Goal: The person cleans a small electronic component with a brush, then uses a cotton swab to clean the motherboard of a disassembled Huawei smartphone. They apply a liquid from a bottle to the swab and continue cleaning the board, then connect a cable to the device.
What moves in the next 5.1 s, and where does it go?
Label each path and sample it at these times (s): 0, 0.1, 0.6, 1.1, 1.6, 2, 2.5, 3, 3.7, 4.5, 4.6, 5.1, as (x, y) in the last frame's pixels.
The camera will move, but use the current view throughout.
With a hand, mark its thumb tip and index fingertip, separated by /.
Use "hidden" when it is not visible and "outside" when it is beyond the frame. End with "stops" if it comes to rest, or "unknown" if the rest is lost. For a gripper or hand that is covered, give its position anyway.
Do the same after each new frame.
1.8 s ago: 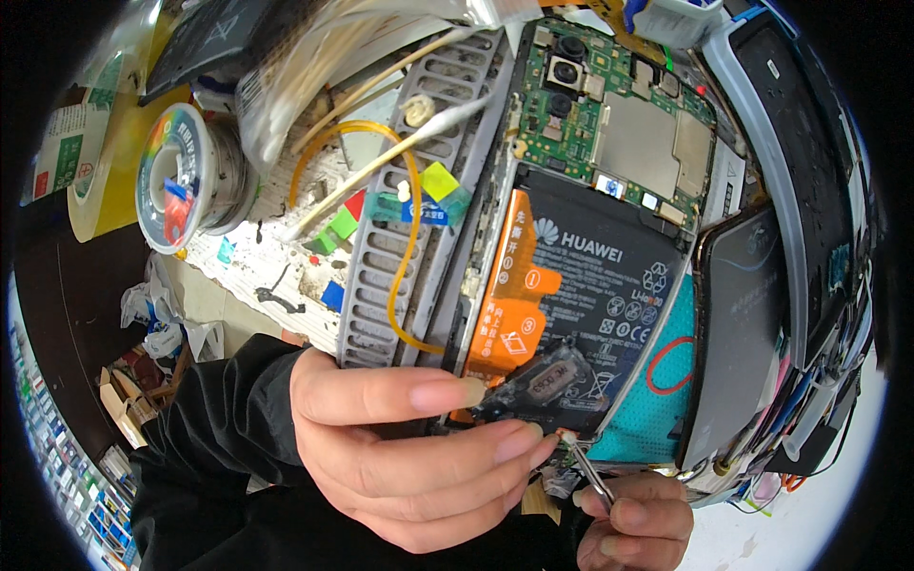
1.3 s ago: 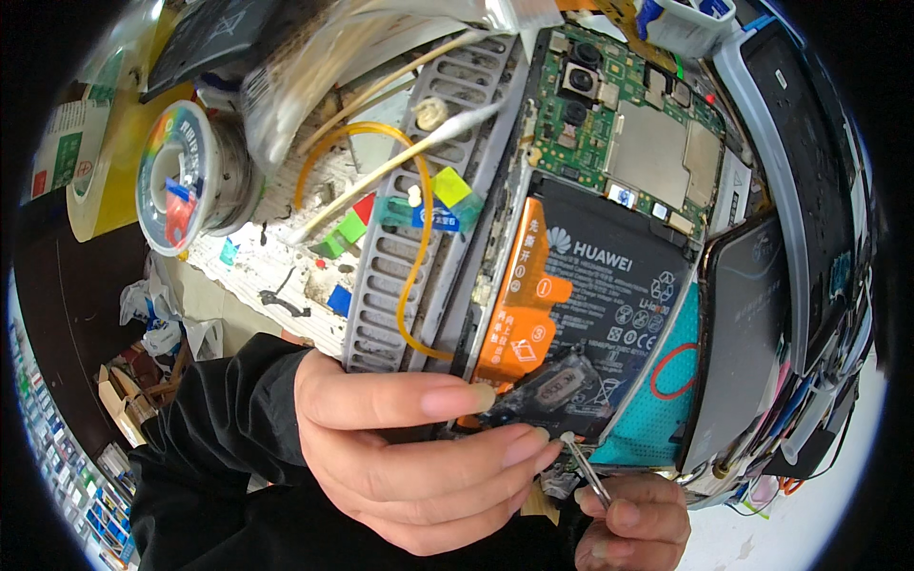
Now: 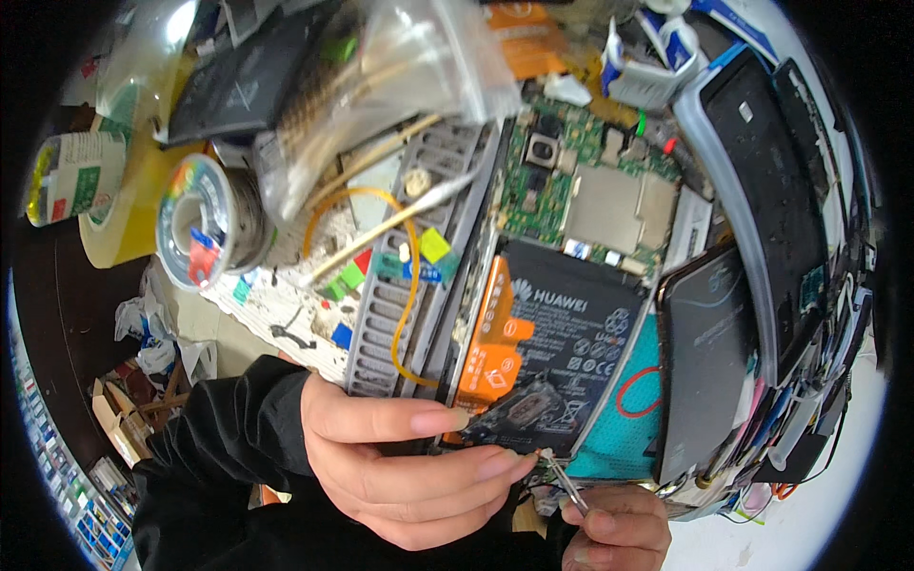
metal tweezers: (570, 488) (564, 483) (564, 481) (565, 482) (568, 483) (562, 483) (575, 485) (580, 494) (578, 496) (571, 488) (586, 490) (592, 489)

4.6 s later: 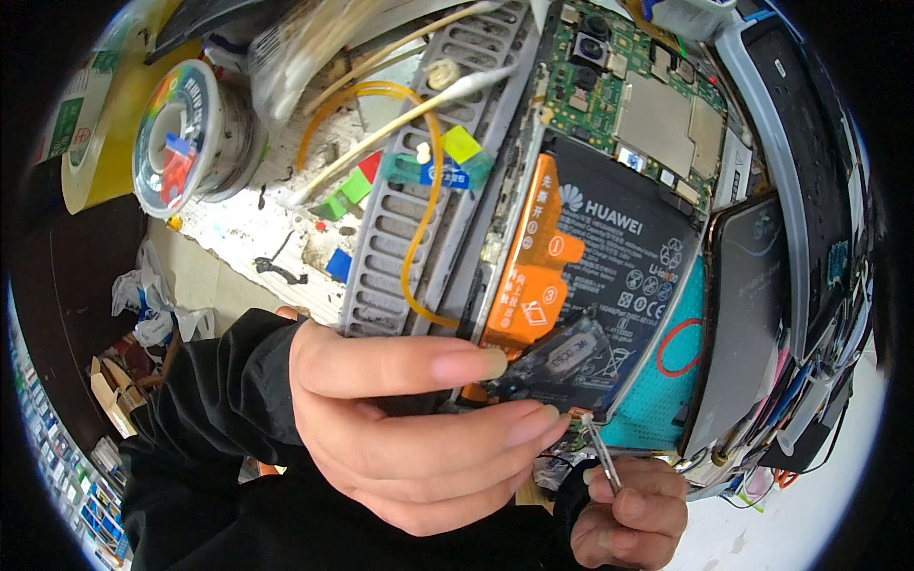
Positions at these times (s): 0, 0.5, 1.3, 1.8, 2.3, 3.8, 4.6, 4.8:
metal tweezers: (607, 463) (612, 462) (596, 462) (599, 464) (602, 466) (607, 451) (591, 460) (588, 461)
right hand: (581, 550)/(607, 531) (581, 550)/(608, 530) (571, 545)/(599, 533) (574, 546)/(602, 533) (583, 542)/(602, 532) (606, 536)/(626, 530) (590, 542)/(603, 537) (577, 556)/(603, 533)

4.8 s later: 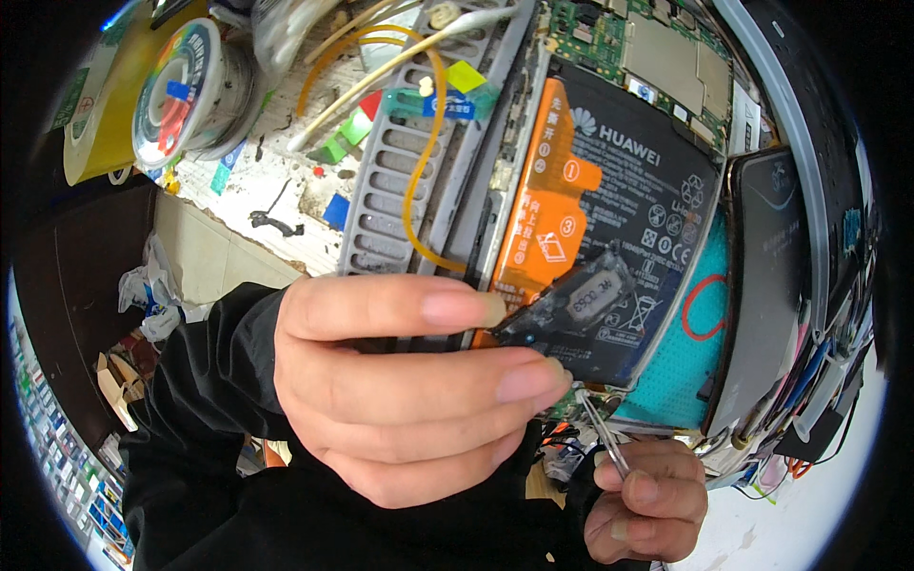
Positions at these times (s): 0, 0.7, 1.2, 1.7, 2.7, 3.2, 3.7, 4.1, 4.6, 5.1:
metal tweezers: (608, 440) (606, 438) (616, 439) (617, 439) (617, 436) (657, 487) (677, 495) outside (723, 539) (772, 429)
left hand: (487, 412)/(483, 428) (487, 426)/(476, 439) (487, 423)/(476, 439) (484, 425)/(479, 439) (480, 414)/(486, 432) (477, 407)/(486, 429) (488, 537)/(534, 545) outside (300, 285)/(286, 236) (364, 263)/(315, 199)
right hand: (597, 544)/(625, 519) (600, 541)/(627, 516) (600, 543)/(629, 517) (634, 524)/(647, 509) (625, 528)/(640, 510) outside/(683, 553) (723, 527)/(719, 500) outside/(611, 564) (725, 521)/(739, 512) (760, 430)/(784, 416)

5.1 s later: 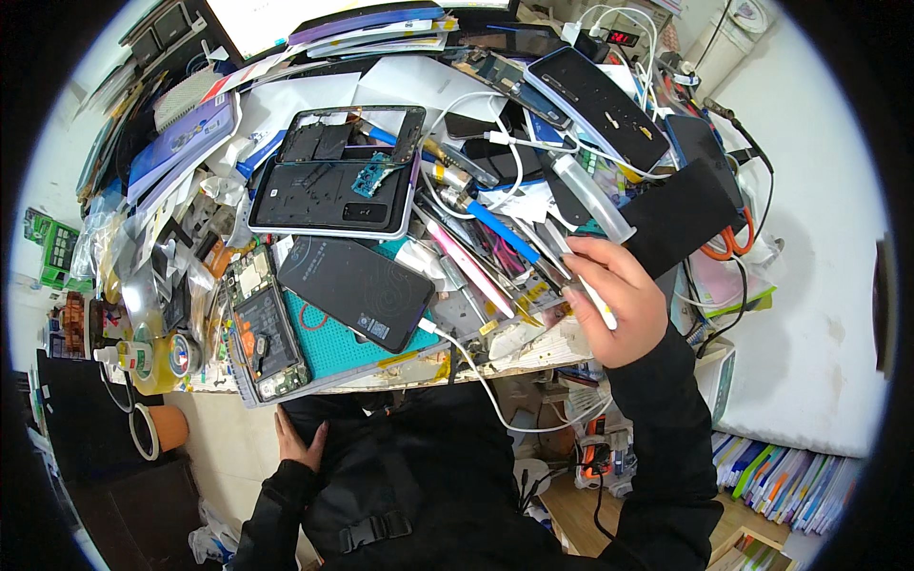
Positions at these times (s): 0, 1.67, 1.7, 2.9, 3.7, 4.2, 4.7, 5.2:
small thin metal blade: hidden hidden hidden (349, 438) (346, 392) (300, 438) (287, 355) (288, 356)
left hand: (323, 428)/(277, 405) (323, 422)/(286, 401) (323, 422)/(286, 401) (341, 474)/(332, 439) (312, 423)/(233, 375) (303, 410)/(207, 344) (288, 415)/(270, 388) (286, 409)/(273, 387)
right hand: (578, 293)/(572, 261) (508, 237)/(521, 232) (508, 236)/(519, 231) (365, 450)/(361, 441) (344, 392)/(344, 377) (302, 436)/(297, 426) (295, 362)/(280, 346) (293, 364)/(283, 347)

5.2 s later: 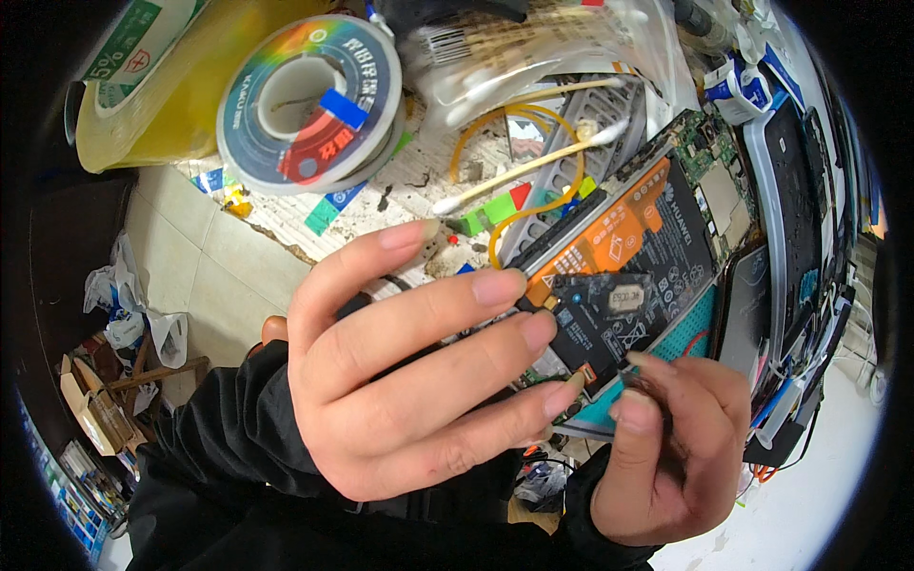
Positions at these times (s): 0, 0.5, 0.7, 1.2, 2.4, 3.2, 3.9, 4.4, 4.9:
small thin metal blade: (633, 380) (607, 387) (605, 389) (602, 393) stops
left hand: (531, 434)/(560, 404) (522, 440)/(552, 409) (520, 441)/(545, 411) (522, 439)/(547, 414) (518, 433)/(545, 415) (515, 429)/(548, 416) stops
right hand: (628, 398)/(648, 367) (595, 394)/(631, 376) (588, 389)/(632, 368) (581, 401)/(627, 380) stops

